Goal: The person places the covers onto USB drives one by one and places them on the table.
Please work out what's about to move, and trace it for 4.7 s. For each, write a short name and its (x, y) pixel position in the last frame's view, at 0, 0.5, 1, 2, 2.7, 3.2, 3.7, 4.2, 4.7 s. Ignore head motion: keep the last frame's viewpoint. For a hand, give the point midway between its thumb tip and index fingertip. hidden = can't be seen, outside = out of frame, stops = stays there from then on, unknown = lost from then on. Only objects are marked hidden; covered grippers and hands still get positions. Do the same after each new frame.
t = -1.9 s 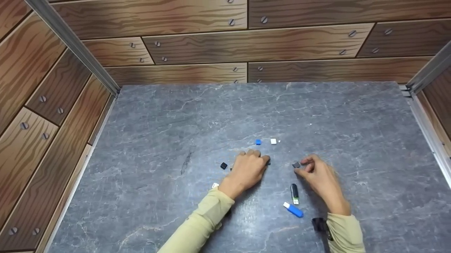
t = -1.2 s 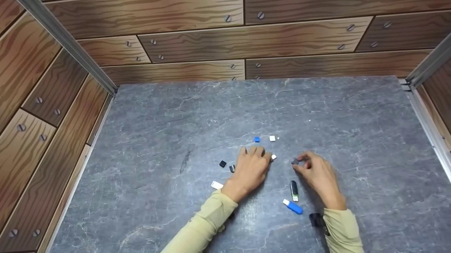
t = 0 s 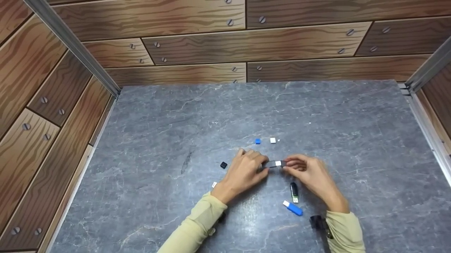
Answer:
gray USB drive: (273, 164) (270, 167) (269, 169) (269, 172) (257, 194) (257, 202) stops
gray USB cap: (284, 163) (281, 167) (280, 169) (276, 171) (265, 195) (264, 202) stops
left hand: (273, 167) (272, 169) (272, 171) (271, 174) (261, 194) (259, 202) (253, 195) (237, 179) (237, 176)
right hand: (289, 167) (286, 171) (285, 173) (282, 175) (278, 183) (276, 183) (281, 180) (287, 178) (285, 167)

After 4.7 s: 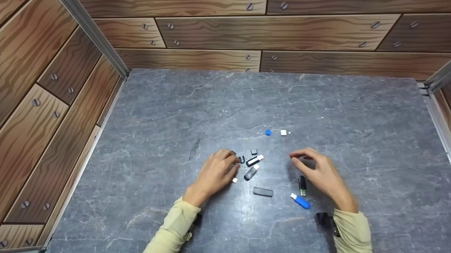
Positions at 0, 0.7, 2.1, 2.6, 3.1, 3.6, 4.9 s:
black and green USB drive: (302, 186) (302, 186) (302, 186) (301, 186) (299, 186) (296, 184) (290, 172)
rounded black USB cap: (242, 159) (242, 159) (242, 159) (242, 159) (241, 159) (241, 157) (244, 146)
left hand: (245, 166) (232, 159) (238, 157) (246, 158) (249, 162) (249, 161) (253, 150)
right hand: (295, 160) (301, 167) (304, 182) (305, 186) (304, 186) (302, 185) (299, 177)

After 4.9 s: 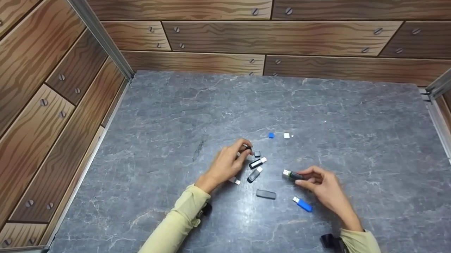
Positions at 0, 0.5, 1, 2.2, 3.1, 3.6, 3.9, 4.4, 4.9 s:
black and green USB drive: (294, 175) (288, 174) (284, 176) (282, 179) (281, 180) (273, 182) stops
rounded black USB cap: (247, 148) (257, 154) (269, 172) (272, 176) (273, 178) (264, 179) stops
left hand: (257, 152) (264, 158) (273, 174) (276, 178) (278, 181) (272, 183) (269, 185) (268, 177) (264, 143)
right hand: (301, 180) (296, 179) (291, 180) (289, 183) (287, 183) (282, 185) (282, 186) (293, 191) (302, 203)

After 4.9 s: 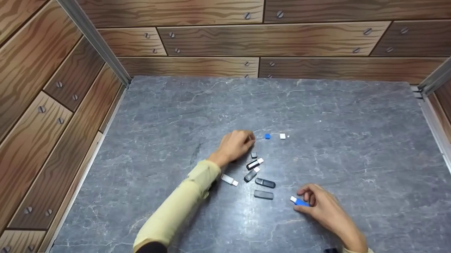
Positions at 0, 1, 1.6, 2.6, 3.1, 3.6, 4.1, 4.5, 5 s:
blue USB drive: (300, 202) (300, 196) (301, 184) (295, 179) (292, 181) (291, 182) (288, 182) (278, 174) (273, 174)
blue USB cap: (267, 136) (266, 137) (268, 141) (285, 168) (288, 174) (288, 178) (282, 179) (271, 172) (266, 172)
left hand: (260, 144) (271, 140) (275, 144) (290, 170) (292, 176) (292, 181) (286, 180) (274, 171) (259, 166)
right hand: (300, 203) (300, 198) (304, 187) (301, 182) (299, 184) (296, 186) (292, 183) (286, 178) (281, 177)

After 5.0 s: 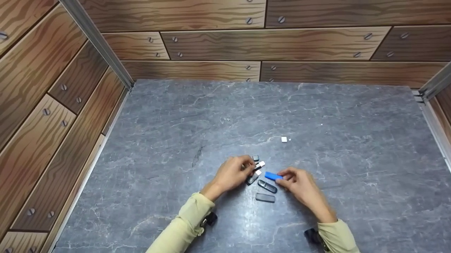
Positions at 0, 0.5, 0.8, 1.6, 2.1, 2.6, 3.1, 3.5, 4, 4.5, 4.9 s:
dark gray USB drive with silver plug: (254, 178) (255, 176) (255, 176) (254, 174) (266, 168) (265, 171) (263, 182) stops
left hand: (261, 169) (259, 176) (257, 178) (259, 178) (272, 171) (270, 173) (271, 175) (267, 173) (265, 176) stops
right hand: (283, 180) (281, 180) (281, 178) (279, 175) (273, 172) (271, 174) (265, 183) (267, 181) (267, 182) stops

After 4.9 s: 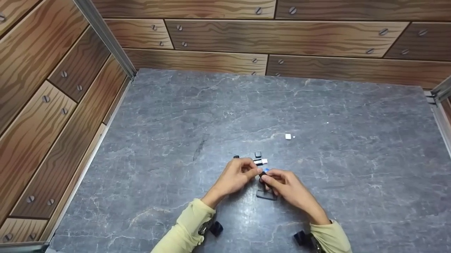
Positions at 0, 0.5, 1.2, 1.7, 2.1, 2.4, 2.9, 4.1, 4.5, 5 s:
dark gray USB drive with silver plug: (263, 176) (263, 174) (269, 171) (273, 169) stops
square black USB cap: (236, 157) (236, 157) (236, 157) (237, 159) (238, 161) (242, 160) (251, 162) hidden hidden hidden
square dark gray USB cap: (258, 155) (258, 155) (258, 155) (258, 155) (258, 155) (258, 155) (258, 155) (258, 154) (250, 151) (258, 151)
left hand: (265, 175) (259, 173) (234, 167) (243, 159) (243, 163) (248, 163) (256, 164) (264, 156) (257, 155) (267, 147)
right hand: (267, 182) (268, 180) (273, 172) (277, 172) stops

